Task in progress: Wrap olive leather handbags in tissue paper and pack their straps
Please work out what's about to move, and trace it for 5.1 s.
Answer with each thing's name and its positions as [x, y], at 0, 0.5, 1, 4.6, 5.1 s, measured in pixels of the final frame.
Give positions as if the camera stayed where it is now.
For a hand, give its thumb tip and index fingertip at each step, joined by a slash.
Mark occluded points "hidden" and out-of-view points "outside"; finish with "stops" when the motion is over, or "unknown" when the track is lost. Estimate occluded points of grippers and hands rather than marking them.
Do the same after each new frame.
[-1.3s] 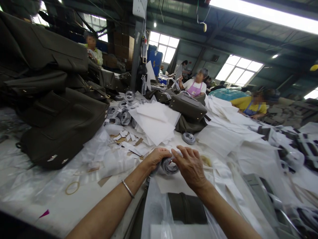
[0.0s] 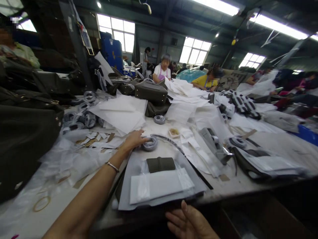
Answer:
tissue-wrapped olive handbag: [160, 179] [158, 176] [178, 162] hidden hidden
coiled wrapped strap: [150, 143] [156, 137] outside hidden hidden
olive leather handbag with gold clasp: [151, 92] [151, 92] hidden [149, 73] [153, 47]
left hand: [148, 139]/[145, 132] [152, 133]/[152, 130] unknown
right hand: [191, 205]/[178, 207] [188, 200]/[176, 196] [220, 204]/[202, 182] unknown

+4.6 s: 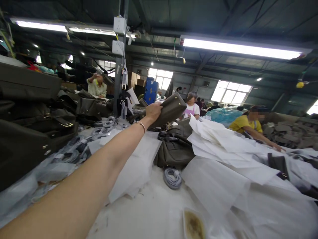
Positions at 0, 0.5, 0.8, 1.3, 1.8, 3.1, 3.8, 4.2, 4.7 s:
olive leather handbag with gold clasp: [167, 110] [160, 86] hidden hidden hidden hidden outside outside outside
left hand: [161, 107]/[161, 107] [143, 75]/[144, 80] unknown

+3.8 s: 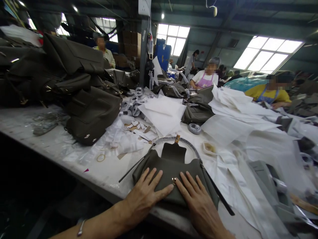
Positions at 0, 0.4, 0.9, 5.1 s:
olive leather handbag with gold clasp: [175, 178] [171, 180] [170, 177] [167, 178]
left hand: [155, 193]/[173, 186] [172, 221]/[184, 191] [154, 203]/[155, 174] [174, 203]/[173, 199]
right hand: [191, 197]/[176, 180] [168, 184]/[164, 166] [167, 195]/[162, 168] [176, 156]/[174, 157]

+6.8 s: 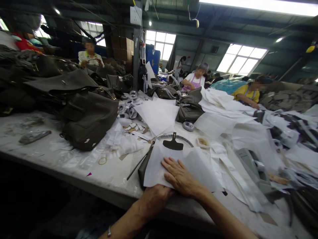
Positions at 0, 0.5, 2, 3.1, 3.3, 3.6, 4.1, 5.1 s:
left hand: [169, 192]/[175, 192] [179, 187]/[185, 178] [171, 173]/[178, 170] [173, 178]/[176, 173] [176, 181]/[179, 172] [176, 183]/[179, 174] [176, 183]/[177, 169] [172, 161]/[171, 161]
right hand: [164, 174]/[162, 162] [162, 179]/[159, 163] [174, 173]/[171, 168] [177, 174]/[176, 177] [178, 175]/[177, 178] [181, 174]/[182, 175] [175, 157]/[173, 160] [176, 161]/[174, 163]

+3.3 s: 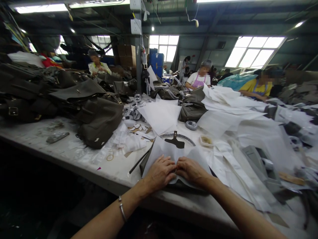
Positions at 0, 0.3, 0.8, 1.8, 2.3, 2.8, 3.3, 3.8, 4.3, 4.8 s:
white tissue paper sheet: [176, 161] [176, 162] [177, 163] [176, 163] [177, 169] [177, 168] [177, 169] [176, 171] [176, 173] [176, 169]
left hand: [176, 176]/[179, 168] [176, 178]/[179, 169] [177, 178]/[177, 165] [173, 158]/[172, 158] [174, 156]/[169, 154] [172, 153]/[168, 154] [168, 151]/[167, 153] [168, 154]/[175, 158] [173, 161]/[175, 168] [169, 160]/[174, 165]
right hand: [179, 171]/[177, 174] [182, 170]/[182, 171] [176, 154]/[174, 157] [177, 158]/[176, 160] [179, 153]/[182, 158] [179, 149]/[181, 152] [185, 143]/[180, 146] [180, 156]/[181, 155] [177, 158]/[181, 157] [175, 176]/[173, 172]

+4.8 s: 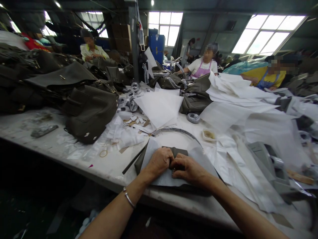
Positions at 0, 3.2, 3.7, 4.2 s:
olive leather handbag with gold clasp: [174, 169] [181, 157] [176, 158] [177, 162]
white tissue paper sheet: [175, 167] [176, 152] [176, 152] [177, 148]
left hand: [168, 157]/[173, 164] [177, 172]/[185, 167] [176, 170]/[184, 167] [176, 164]/[182, 167]

